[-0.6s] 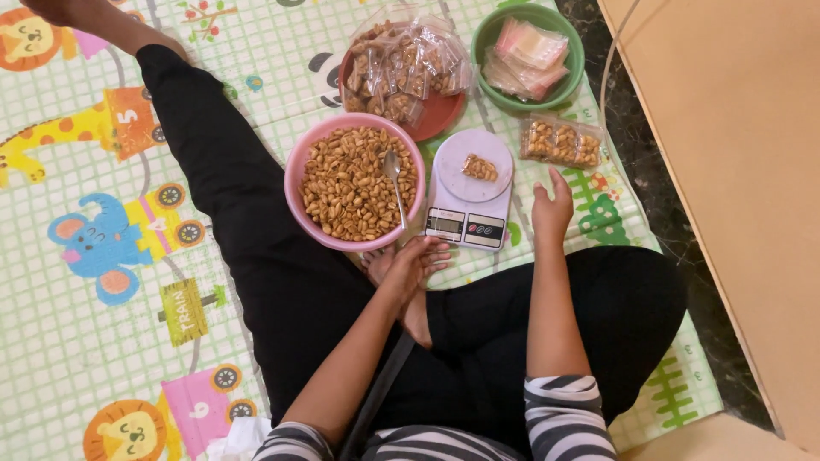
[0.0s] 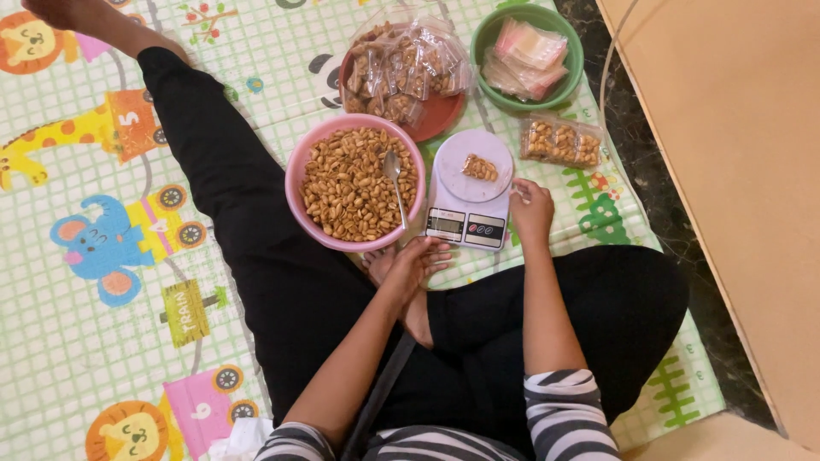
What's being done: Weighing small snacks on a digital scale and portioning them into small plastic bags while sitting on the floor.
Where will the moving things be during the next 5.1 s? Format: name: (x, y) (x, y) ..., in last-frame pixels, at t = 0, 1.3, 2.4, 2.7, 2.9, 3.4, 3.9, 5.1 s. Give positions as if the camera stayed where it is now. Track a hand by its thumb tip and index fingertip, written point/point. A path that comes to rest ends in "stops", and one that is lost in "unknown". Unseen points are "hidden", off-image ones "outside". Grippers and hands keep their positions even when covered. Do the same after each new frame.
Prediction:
small clear bag of peanuts: (480, 168) (480, 168) (480, 168) (480, 168) (485, 172) (481, 185) (455, 257) (451, 258)
left hand: (427, 239)/(436, 240) (426, 239)/(435, 242) (429, 239)/(439, 241) (429, 239)/(438, 241) (429, 239)/(438, 241) (440, 245)/(441, 244) (460, 264)/(460, 246) (455, 257)/(452, 253)
right hand: (510, 195)/(513, 181) (502, 182)/(507, 160) (487, 197)/(512, 166) (487, 197)/(509, 170) (490, 197)/(511, 172) (498, 194)/(503, 183) (468, 252)/(468, 229) (457, 265)/(461, 245)

